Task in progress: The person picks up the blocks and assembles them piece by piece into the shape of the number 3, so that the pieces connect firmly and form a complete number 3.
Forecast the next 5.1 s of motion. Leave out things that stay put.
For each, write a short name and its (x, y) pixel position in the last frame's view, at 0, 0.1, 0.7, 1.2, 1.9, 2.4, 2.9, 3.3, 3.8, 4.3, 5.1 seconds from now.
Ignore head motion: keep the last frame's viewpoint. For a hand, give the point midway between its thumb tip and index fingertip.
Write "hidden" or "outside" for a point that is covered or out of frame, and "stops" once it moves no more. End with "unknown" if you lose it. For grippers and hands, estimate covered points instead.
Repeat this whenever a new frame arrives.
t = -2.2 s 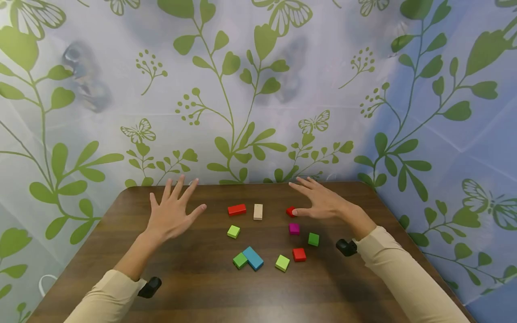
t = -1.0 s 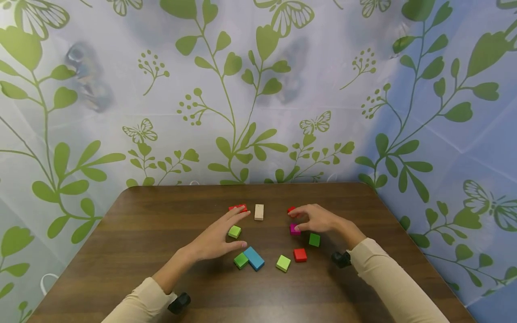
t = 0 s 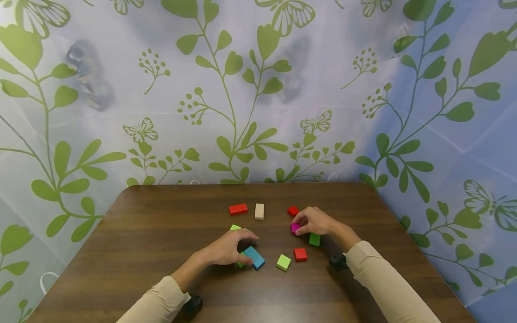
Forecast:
blue rectangular block: (254, 257) (254, 257) (254, 258) (257, 257) (259, 235) (261, 230) (265, 232) (271, 233) (274, 230) (277, 230) (282, 229)
left hand: (260, 252) (260, 253) (260, 258) (263, 259) (265, 237) (266, 232) (270, 233) (276, 234) (279, 232) (283, 231) (287, 231)

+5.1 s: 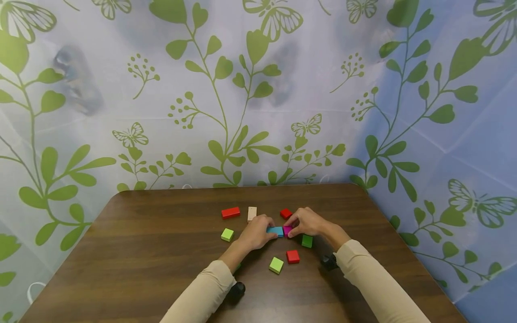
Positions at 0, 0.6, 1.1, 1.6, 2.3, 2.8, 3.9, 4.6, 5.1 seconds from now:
right hand: (290, 233) (289, 234) (289, 233) (289, 234) (292, 233) (302, 229) (313, 243) (312, 243) (308, 241)

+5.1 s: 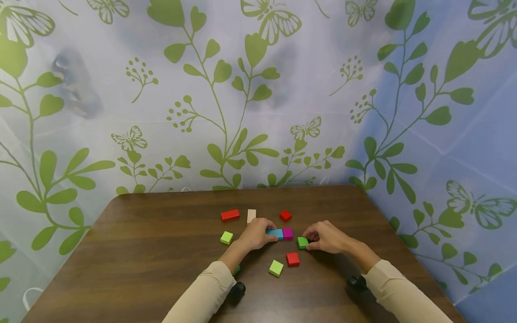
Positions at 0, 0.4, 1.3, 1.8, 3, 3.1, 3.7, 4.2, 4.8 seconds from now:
right hand: (308, 244) (304, 245) (299, 244) (300, 244) (300, 243) (301, 243) (304, 242) (302, 248) (297, 260)

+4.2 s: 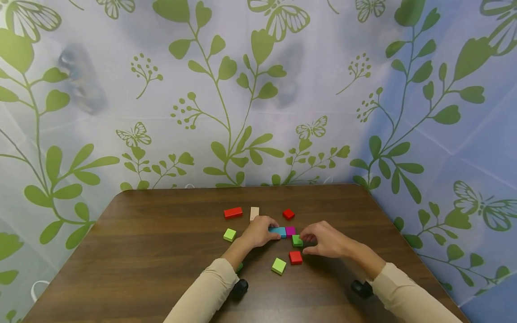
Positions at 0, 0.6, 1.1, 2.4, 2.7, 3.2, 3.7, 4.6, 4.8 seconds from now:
right hand: (305, 247) (300, 259) (297, 262) (298, 259) stops

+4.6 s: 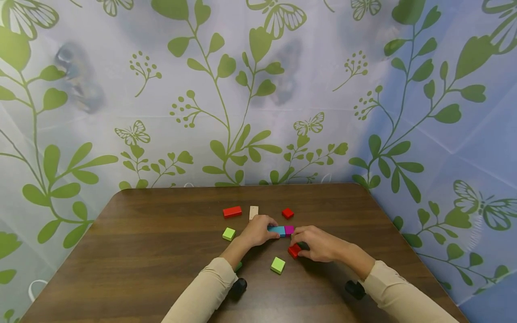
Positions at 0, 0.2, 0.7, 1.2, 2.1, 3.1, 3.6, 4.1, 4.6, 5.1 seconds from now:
left hand: (283, 233) (283, 233) (283, 233) (283, 233) (283, 228) (234, 223) (246, 216) (256, 216) stops

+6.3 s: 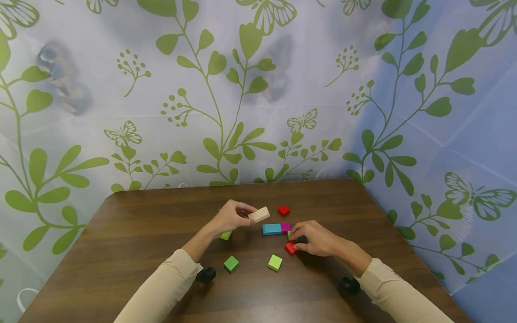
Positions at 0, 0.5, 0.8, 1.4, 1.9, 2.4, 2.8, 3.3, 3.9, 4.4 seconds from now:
beige rectangular block: (259, 215) (264, 228) (266, 234) (270, 246) (272, 248) (273, 250) stops
left hand: (259, 218) (264, 232) (266, 237) (270, 248) (273, 251) (274, 253) stops

